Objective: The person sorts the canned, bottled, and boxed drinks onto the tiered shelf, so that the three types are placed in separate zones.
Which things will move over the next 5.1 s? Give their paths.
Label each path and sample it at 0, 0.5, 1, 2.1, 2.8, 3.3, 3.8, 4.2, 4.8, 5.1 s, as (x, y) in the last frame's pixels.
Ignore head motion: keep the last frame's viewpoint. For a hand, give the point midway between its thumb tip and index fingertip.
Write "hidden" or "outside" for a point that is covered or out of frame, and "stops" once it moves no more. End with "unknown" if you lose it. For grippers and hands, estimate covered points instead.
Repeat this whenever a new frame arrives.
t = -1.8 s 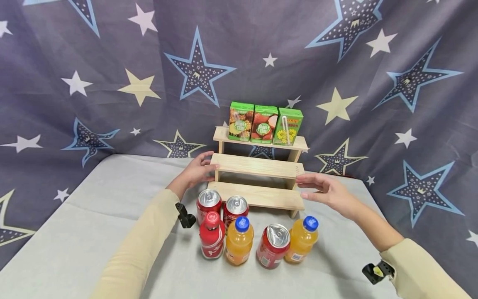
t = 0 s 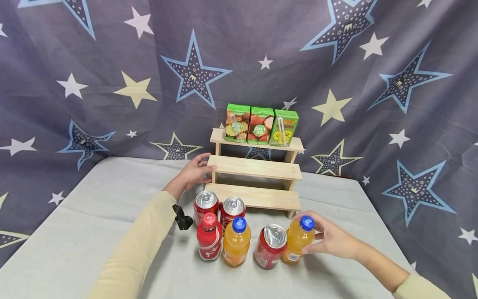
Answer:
orange juice bottle with blue cap: (298, 240) (298, 239) (300, 238) (299, 209) (284, 188) (273, 174) (263, 158) (254, 151) (244, 146) (241, 146)
right hand: (292, 232) (293, 230) (295, 227) (295, 200) (282, 179) (269, 166) (258, 149) (250, 141) (241, 134) (238, 134)

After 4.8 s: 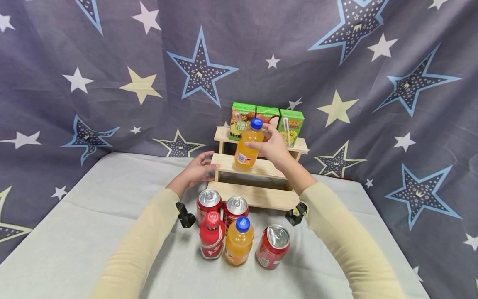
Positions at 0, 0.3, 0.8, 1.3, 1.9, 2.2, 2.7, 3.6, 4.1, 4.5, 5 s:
right hand: (246, 133) (243, 133) (242, 132) (242, 132) (243, 133) (248, 141) (249, 163) (247, 203) (240, 219) (237, 225) (232, 230)

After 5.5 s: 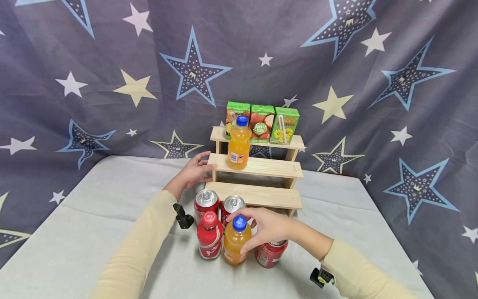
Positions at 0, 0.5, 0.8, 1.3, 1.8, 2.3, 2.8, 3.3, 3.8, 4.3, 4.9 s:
orange juice bottle with blue cap: (237, 240) (237, 241) (237, 241) (240, 241) (243, 238) (246, 229) (253, 212) (264, 192) (274, 179) (278, 170) (278, 162)
right hand: (229, 233) (228, 233) (229, 234) (231, 232) (236, 229) (241, 217) (250, 199) (263, 179) (272, 167) (275, 156) (275, 148)

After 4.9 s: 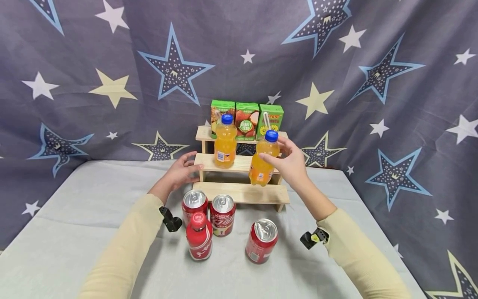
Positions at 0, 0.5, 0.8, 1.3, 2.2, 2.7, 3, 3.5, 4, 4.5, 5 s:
orange juice bottle with blue cap: (264, 159) (261, 151) (258, 148) (255, 146) (249, 142) stops
right hand: (261, 145) (257, 137) (255, 133) (251, 131) (246, 128) (247, 129) (252, 132) (245, 153) (229, 179) (215, 202) (200, 222)

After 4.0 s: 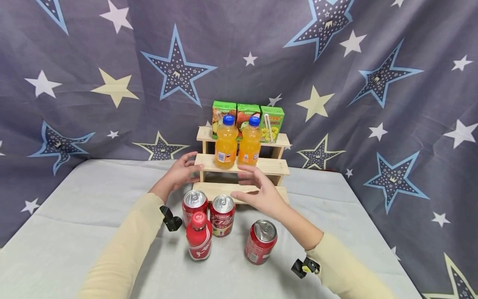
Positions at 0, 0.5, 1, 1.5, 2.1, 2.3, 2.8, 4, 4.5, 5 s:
red bottle with red cap: (199, 236) (199, 236) (199, 236) (199, 236) (199, 236) (198, 236) (194, 237) (208, 219) (225, 200) (243, 185)
right hand: (231, 179) (216, 203) (201, 222) (193, 231) (189, 231) (187, 232) (185, 232) (199, 215) (216, 194) (235, 180)

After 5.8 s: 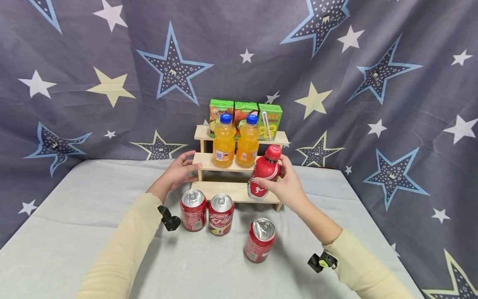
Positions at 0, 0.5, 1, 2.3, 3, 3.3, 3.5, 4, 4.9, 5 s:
red bottle with red cap: (265, 172) (274, 168) (280, 160) (273, 145) (271, 141) stops
right hand: (258, 167) (267, 162) (274, 154) (268, 137) (266, 135) (266, 135) (267, 136) (271, 141) (265, 175) (262, 181)

